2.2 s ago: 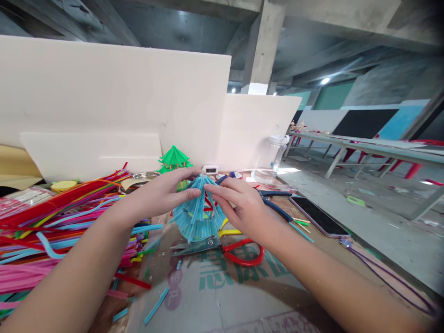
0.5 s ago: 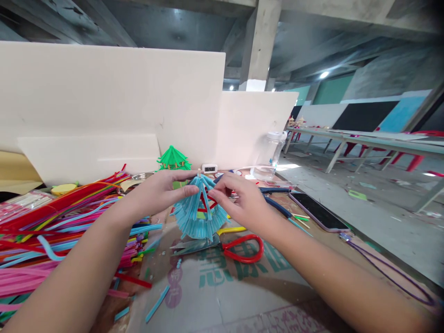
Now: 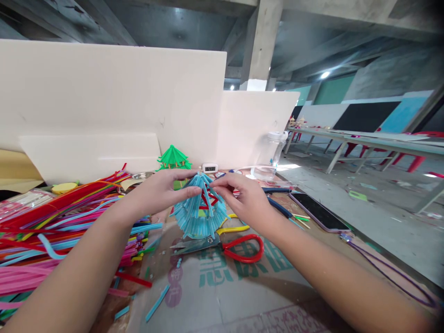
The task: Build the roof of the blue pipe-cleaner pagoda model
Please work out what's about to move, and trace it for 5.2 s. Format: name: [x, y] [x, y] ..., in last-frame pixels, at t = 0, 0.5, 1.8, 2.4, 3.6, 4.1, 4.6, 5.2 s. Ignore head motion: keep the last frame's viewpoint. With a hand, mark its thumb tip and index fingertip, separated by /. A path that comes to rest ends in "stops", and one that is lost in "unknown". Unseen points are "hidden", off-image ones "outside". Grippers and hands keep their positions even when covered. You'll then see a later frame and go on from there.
long light-blue pipe cleaner: hidden hidden hidden hidden hidden hidden [137, 127] [168, 155]
left hand: [203, 189]/[205, 177] [201, 187]/[207, 174] [198, 182]/[201, 175] [193, 177]/[194, 175] [148, 210]/[153, 213] [145, 220]/[151, 220] [137, 135]/[150, 136] [159, 123]/[159, 126]

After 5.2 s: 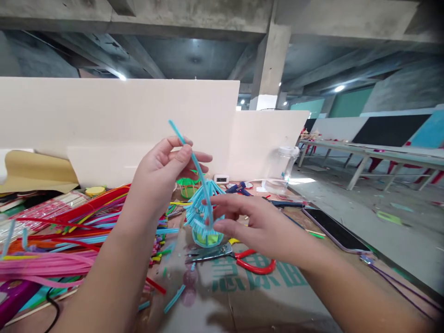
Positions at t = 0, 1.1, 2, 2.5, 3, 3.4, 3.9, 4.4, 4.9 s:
long light-blue pipe cleaner: [198, 168] [218, 188] [228, 193] [234, 197] [221, 181] [207, 177] [136, 213] [153, 228] [153, 223]
left hand: [195, 145]/[192, 147] [203, 152]/[197, 154] [207, 159]/[203, 161] [204, 156]/[200, 158] [183, 145]/[179, 147] [171, 139]/[167, 143] [175, 139]/[168, 144] [183, 144]/[180, 147] [185, 146]/[184, 150]
right hand: [218, 220]/[207, 208] [229, 210]/[219, 215] [238, 209]/[231, 217] [236, 204]/[231, 212] [246, 203]/[239, 210] [252, 209]/[255, 220] [234, 195]/[235, 202] [224, 197]/[224, 203] [223, 206]/[216, 200]

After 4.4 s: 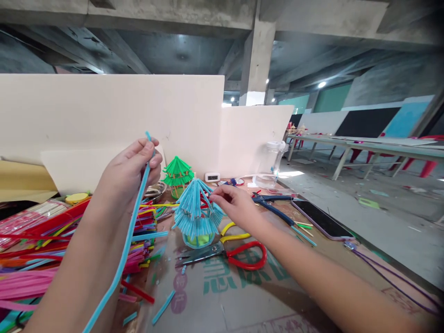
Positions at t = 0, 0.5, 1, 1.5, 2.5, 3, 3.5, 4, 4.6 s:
long light-blue pipe cleaner: [129, 236] [129, 230] [174, 233] [219, 193] [250, 233] [211, 206] [229, 204] [252, 235] [247, 233]
left hand: [160, 142]/[158, 146] [163, 145]/[163, 148] [184, 152]/[182, 159] [199, 164]/[201, 174] [204, 170]/[203, 178] [195, 167]/[196, 167] [212, 180]/[217, 186] [206, 169]/[211, 177] [196, 169]/[193, 169]
right hand: [212, 196]/[212, 202] [210, 205]/[202, 200] [210, 197]/[212, 207] [215, 192]/[210, 201] [213, 196]/[210, 200] [212, 206]/[209, 207] [209, 201]/[214, 208] [212, 193]/[211, 204] [218, 192]/[223, 202]

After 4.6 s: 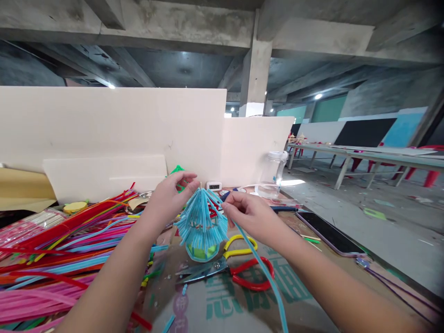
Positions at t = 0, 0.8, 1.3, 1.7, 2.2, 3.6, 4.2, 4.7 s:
blue pipe-cleaner pagoda model: [202, 225] [200, 224] [200, 223] [200, 223] [200, 228] [200, 223] [198, 224] [193, 231]
long light-blue pipe cleaner: [254, 252] [255, 257] [255, 256] [271, 243] [265, 265] [253, 247] [251, 246] [239, 246]
left hand: [200, 181]/[196, 180] [203, 197]/[203, 191] [203, 197]/[202, 189] [200, 191]/[197, 181] [214, 191]/[211, 194] [199, 185]/[197, 181] [200, 187]/[197, 190] [195, 187]/[194, 190]
right hand: [222, 205]/[227, 216] [231, 214]/[233, 219] [231, 230]/[232, 227] [234, 202]/[231, 199] [213, 210]/[214, 214] [230, 212]/[228, 212] [249, 206]/[249, 202] [241, 203]/[242, 199]

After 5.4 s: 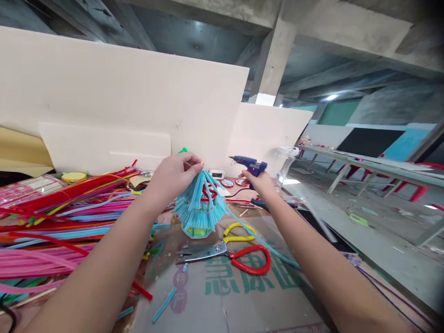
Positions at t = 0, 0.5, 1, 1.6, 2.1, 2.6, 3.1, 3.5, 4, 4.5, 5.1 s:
blue pipe-cleaner pagoda model: [201, 205] [204, 210] [207, 212] stops
long light-blue pipe cleaner: [248, 229] [263, 242] stops
dark blue hot glue gun: [250, 165] [260, 180] [255, 188] stops
left hand: [203, 166]/[202, 169] [209, 170]/[205, 173] [211, 173]/[207, 177] stops
right hand: [242, 171]/[241, 175] [248, 189]/[245, 195] [242, 197]/[244, 206] [237, 201]/[241, 206] [238, 199]/[237, 200] [237, 199]/[235, 197] [237, 199]/[236, 198] [238, 201]/[234, 194] [237, 202]/[234, 195] [240, 203]/[235, 196] [244, 200]/[240, 195]

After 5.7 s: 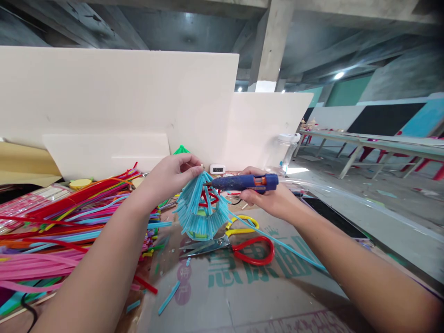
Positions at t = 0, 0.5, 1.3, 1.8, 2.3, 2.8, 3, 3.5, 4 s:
dark blue hot glue gun: [245, 182] [244, 186] [241, 197] [241, 200] [243, 204] [243, 208] [244, 208] [245, 209] [244, 203]
right hand: [235, 194]/[237, 187] [232, 198]/[238, 190] [231, 214]/[235, 199] [232, 217]/[235, 204] [235, 223]/[237, 207] [233, 231]/[239, 211] [235, 232]/[239, 211] [237, 234]/[239, 210] [236, 224]/[239, 204]

